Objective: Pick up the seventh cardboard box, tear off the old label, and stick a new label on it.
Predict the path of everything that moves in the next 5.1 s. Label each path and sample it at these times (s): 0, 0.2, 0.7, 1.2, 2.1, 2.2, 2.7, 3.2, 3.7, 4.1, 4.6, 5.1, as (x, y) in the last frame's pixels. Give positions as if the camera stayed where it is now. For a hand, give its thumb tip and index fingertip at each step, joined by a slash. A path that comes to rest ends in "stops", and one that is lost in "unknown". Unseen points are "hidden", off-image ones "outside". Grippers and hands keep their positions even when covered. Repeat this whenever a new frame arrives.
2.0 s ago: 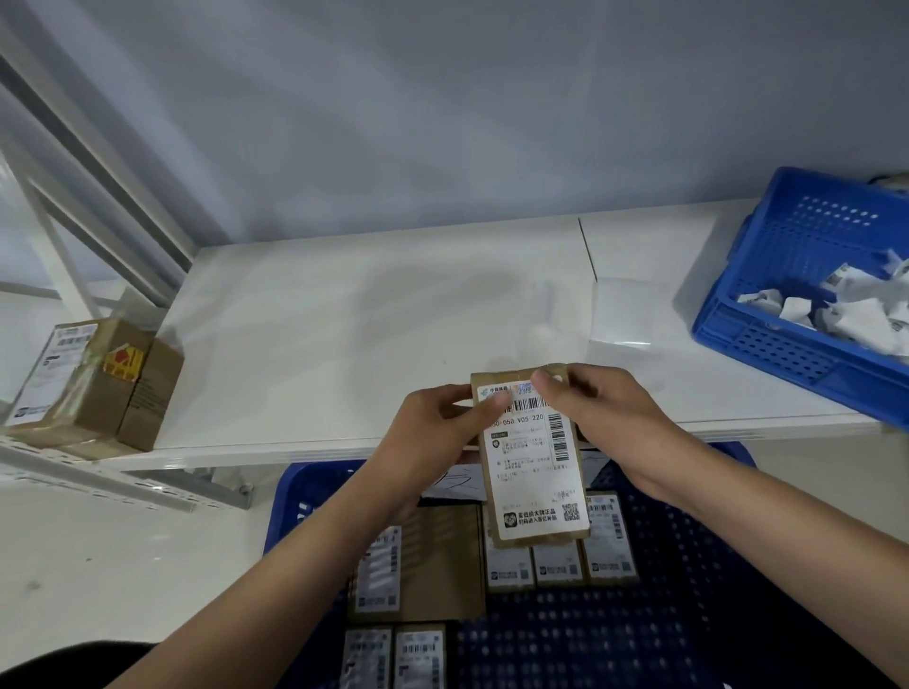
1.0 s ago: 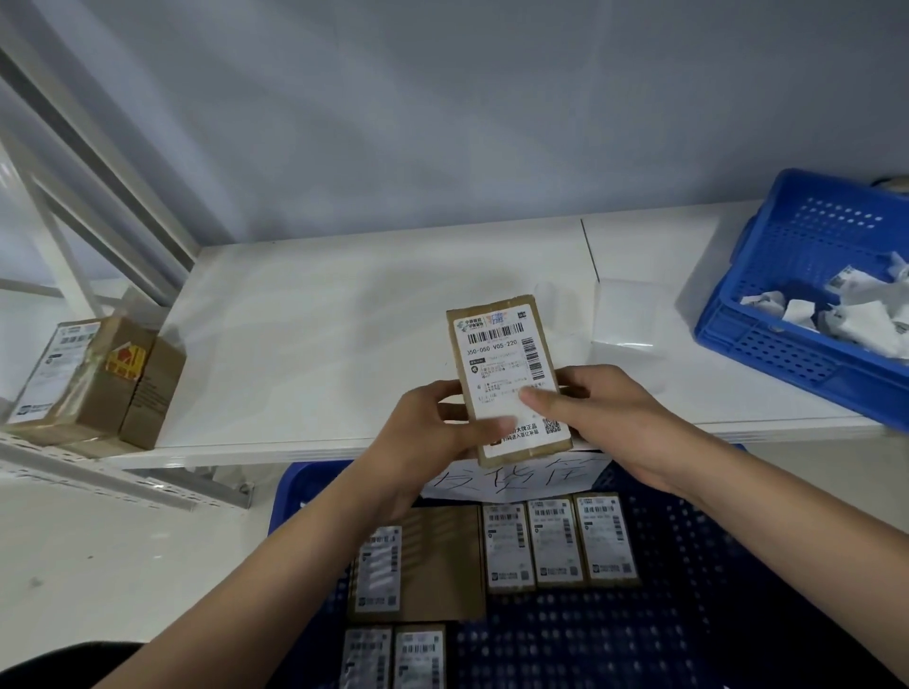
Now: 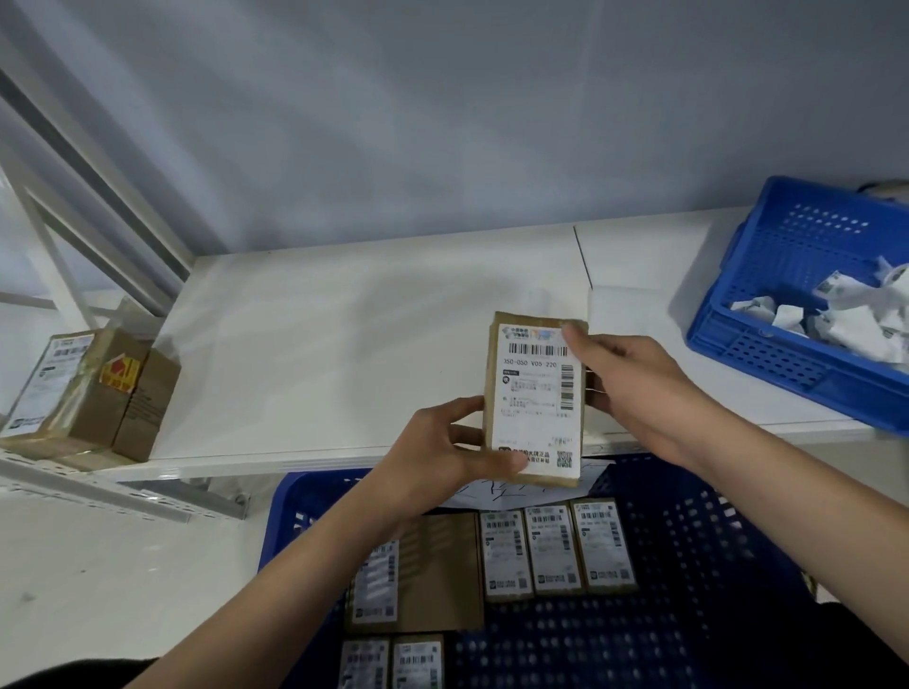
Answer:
small cardboard box with wide shipping label: (537, 399) (543, 409) (537, 406) (525, 406) (514, 575) (508, 594) (481, 671) outside (464, 687) (464, 675) stops
left hand: (526, 462)/(509, 398) (531, 469)/(516, 406) (519, 447)/(503, 404) (500, 434)/(482, 404) (492, 598)/(488, 555) (485, 613)/(483, 573) outside/(465, 670) outside/(445, 681) outside/(435, 659) outside/(426, 637) outside/(424, 636) (360, 582)/(352, 529)
right hand: (559, 327)/(541, 355) (564, 326)/(545, 364) (561, 328)/(544, 368) (555, 382)/(539, 390) (515, 531)/(523, 538) (504, 550)/(515, 553) (485, 652)/(502, 647) (476, 685)/(485, 677) (487, 686)/(494, 651) outside outside/(452, 638) (426, 567)/(423, 527)

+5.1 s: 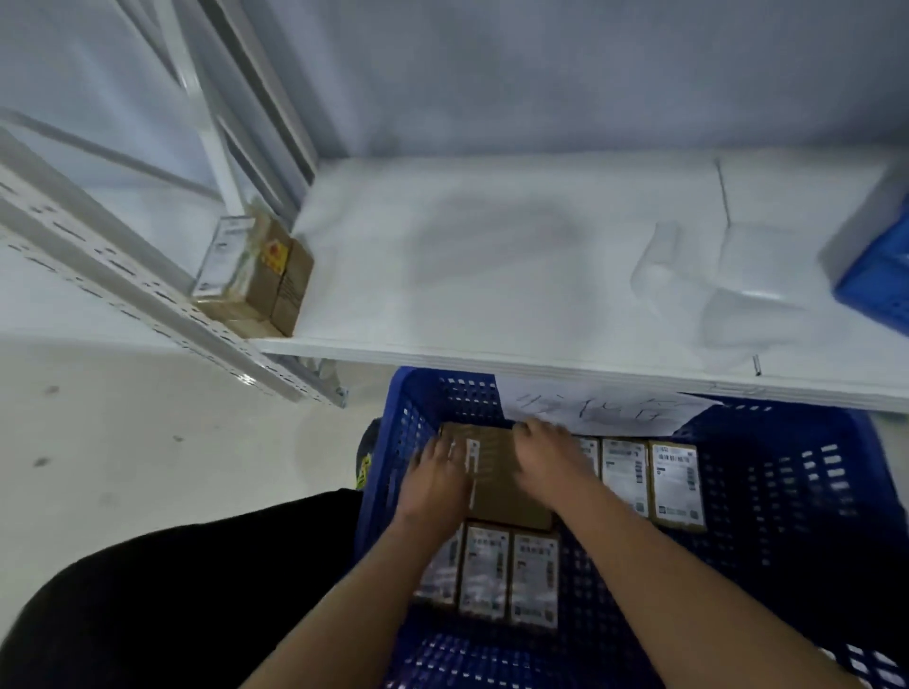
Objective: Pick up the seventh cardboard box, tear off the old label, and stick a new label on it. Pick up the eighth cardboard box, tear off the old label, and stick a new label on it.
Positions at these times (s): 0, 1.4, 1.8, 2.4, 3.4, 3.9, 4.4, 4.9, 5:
taped cardboard box: (243, 264) (270, 269) (269, 256) (486, 267) (645, 377) (638, 378) (647, 376) (621, 372) (621, 375)
narrow white shipping label: (223, 256) (239, 252) (231, 242) (459, 239) (654, 353) (650, 353) (660, 351) (643, 351) (642, 353)
left hand: (460, 467)/(455, 424) (267, 325)/(242, 259) (258, 301)/(238, 259) (446, 269)/(422, 205) (646, 345)/(641, 293) (641, 337)/(638, 292) (653, 329)/(642, 299) (641, 330)/(642, 301) (641, 335)/(640, 303)
right hand: (520, 465)/(518, 433) (249, 228)/(275, 227) (248, 218)/(266, 209) (502, 221)/(522, 204) (681, 308)/(682, 293) (672, 305)/(674, 275) (668, 294)/(667, 274) (667, 284)/(671, 278) (670, 285)/(676, 283)

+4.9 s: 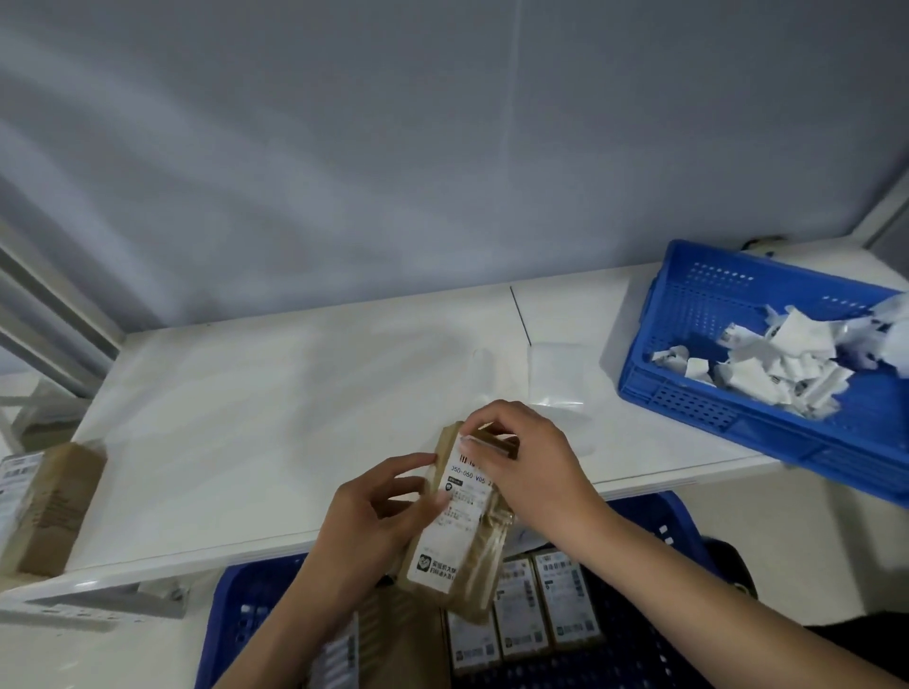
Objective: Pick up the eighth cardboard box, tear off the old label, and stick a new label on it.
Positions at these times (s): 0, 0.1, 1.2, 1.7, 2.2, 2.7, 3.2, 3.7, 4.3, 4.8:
taped cardboard box: (459, 519) (461, 520) (451, 517) (445, 502) (462, 480) (448, 480) (426, 475) (425, 464) (424, 469) (434, 472)
narrow white shipping label: (453, 513) (454, 515) (445, 517) (446, 502) (473, 470) (473, 482) (446, 464) (449, 446) (457, 460) (465, 462)
left hand: (444, 493)/(443, 459) (447, 497)/(443, 460) (441, 490)/(434, 460) (446, 485)/(404, 425) (475, 532)/(423, 413) (458, 525)/(413, 399) (448, 518)/(409, 427) (449, 506)/(427, 432) (452, 515)/(434, 444) (456, 517)/(439, 451)
right hand: (459, 440)/(460, 435) (462, 440)/(465, 438) (472, 458)/(471, 455) (453, 450)/(479, 425) (429, 493)/(454, 424) (465, 532)/(426, 437) (444, 480)/(442, 479) (452, 456)/(445, 461) (466, 451)/(456, 461) (472, 441)/(466, 451)

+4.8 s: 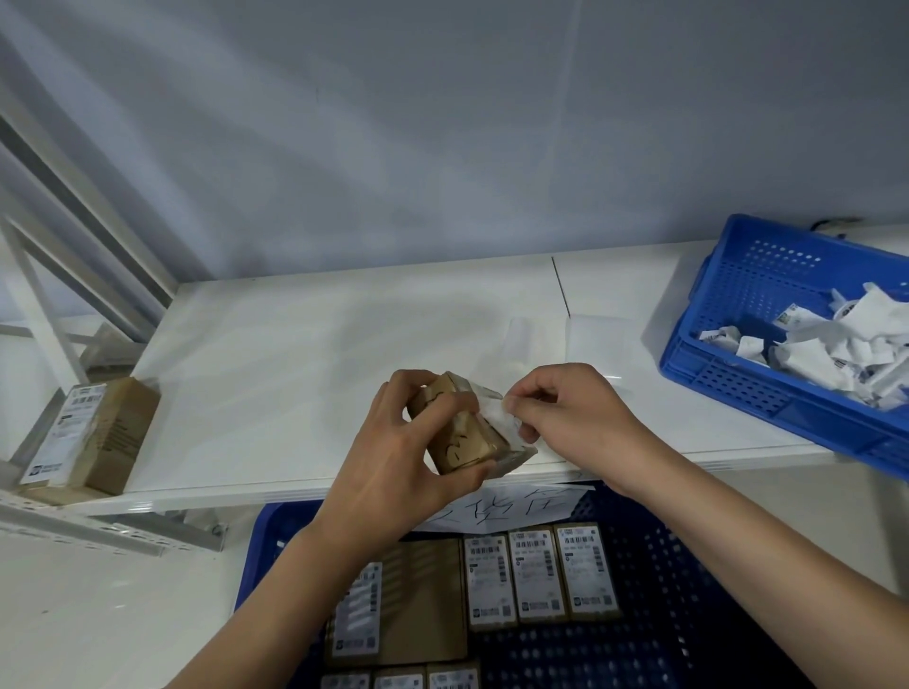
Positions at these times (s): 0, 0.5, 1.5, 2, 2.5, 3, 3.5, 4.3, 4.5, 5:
taped cardboard box: (470, 425) (468, 427) (478, 427) (475, 408) (457, 462) (461, 482) (479, 499) (471, 471) (469, 463) (465, 467)
narrow white shipping label: (501, 419) (498, 417) (496, 406) (489, 401) (460, 474) (468, 496) (482, 507) (482, 484) (481, 476) (474, 475)
left hand: (490, 469)/(477, 404) (484, 475)/(475, 410) (438, 431)/(440, 389) (427, 384)/(426, 379) (438, 405)/(428, 395) (458, 422)/(447, 408) (459, 409)/(457, 414) (433, 402)/(425, 413) (430, 400)/(420, 410) (425, 403)/(417, 419)
right hand: (509, 399)/(503, 408) (512, 404)/(505, 414) (489, 474)/(486, 356) (470, 448)/(510, 344) (496, 396)/(479, 392) (481, 427)/(465, 420) (484, 436)/(472, 432) (485, 431)/(481, 441) (487, 431)/(483, 442) (490, 445)/(480, 448)

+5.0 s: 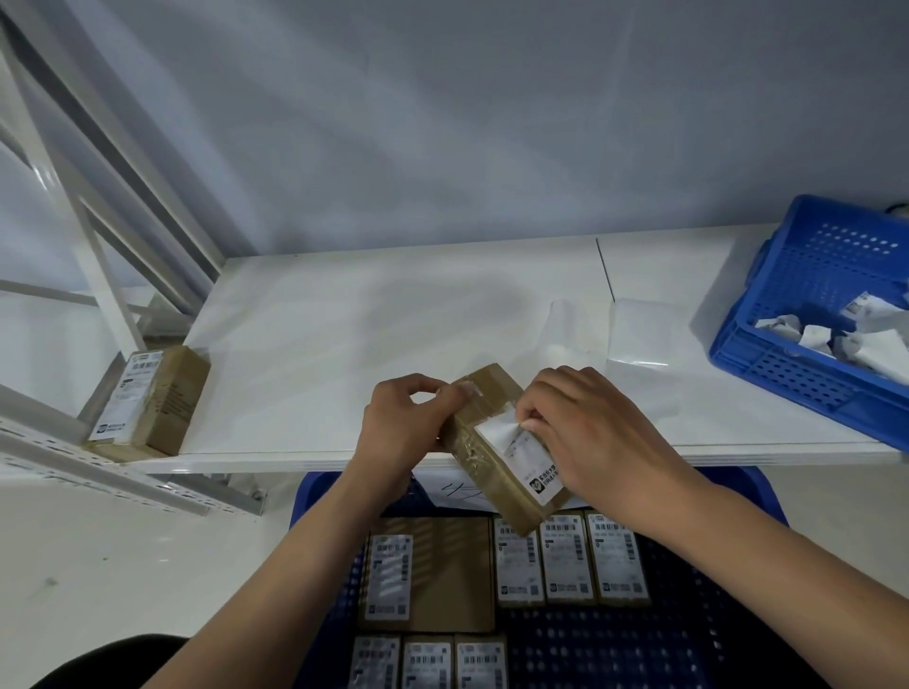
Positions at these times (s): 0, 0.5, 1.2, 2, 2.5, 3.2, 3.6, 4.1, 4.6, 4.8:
taped cardboard box: (508, 446) (505, 430) (508, 412) (509, 400) (491, 407) (505, 429) (507, 432) (499, 431) stops
narrow white shipping label: (520, 453) (519, 440) (536, 432) (529, 417) (509, 431) (516, 462) (517, 463) (512, 463) stops
left hand: (471, 381)/(461, 396) (461, 371)/(451, 387) (494, 404)/(459, 362) (465, 365)/(456, 368) (482, 395)/(456, 352) (500, 410)/(478, 367) (492, 407)/(473, 365) (485, 406)/(466, 363) (480, 402)/(460, 364) (479, 400)/(459, 366)
right hand: (536, 425)/(527, 427) (537, 415)/(531, 418) (534, 407)/(519, 381) (513, 460)/(502, 372) (526, 393)/(512, 352) (523, 434)/(512, 423) (520, 432)/(514, 427) (519, 437)/(513, 434) stops

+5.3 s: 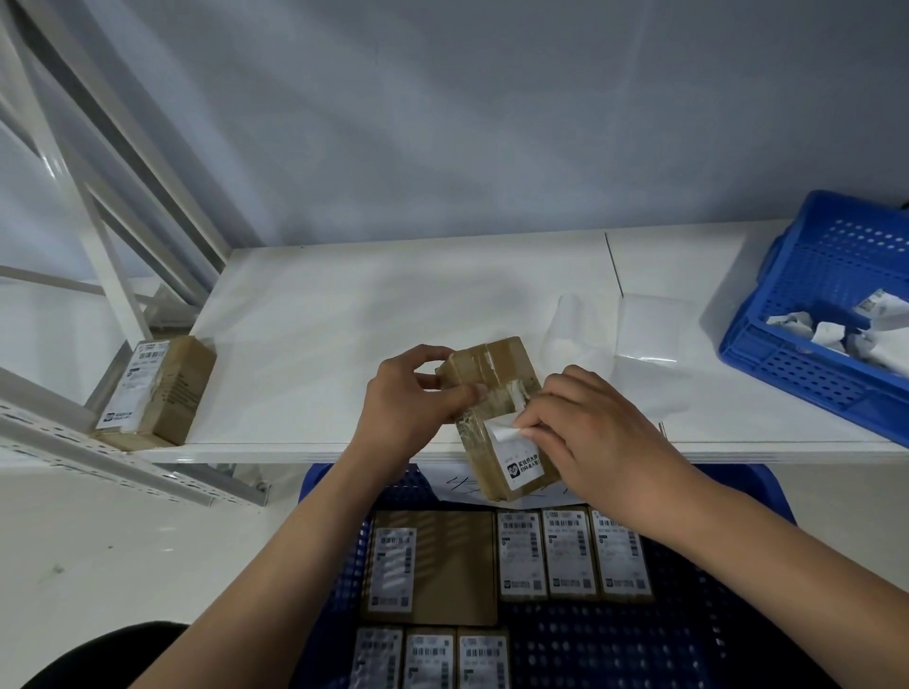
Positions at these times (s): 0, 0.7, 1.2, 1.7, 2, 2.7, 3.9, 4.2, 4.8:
taped cardboard box: (500, 416) (493, 413) (442, 372) (445, 368) (431, 362) (530, 415) (499, 392) (491, 386) (460, 372)
narrow white shipping label: (514, 449) (510, 445) (500, 423) (522, 414) (503, 437) (512, 501) (514, 456) (517, 460) (501, 445)
left hand: (481, 391)/(459, 356) (473, 387)/(453, 358) (407, 353)/(396, 341) (403, 335)/(402, 332) (381, 328)/(384, 318) (501, 360)/(496, 327) (489, 388)/(444, 357) (491, 378)/(450, 354) (452, 362)/(421, 354)
right hand: (524, 436)/(523, 432) (528, 441)/(524, 435) (541, 432)/(537, 440) (552, 435)/(537, 422) (533, 461)/(521, 431) (539, 380)/(543, 365) (529, 412)/(521, 388) (514, 455)/(497, 427) (514, 449)/(517, 452)

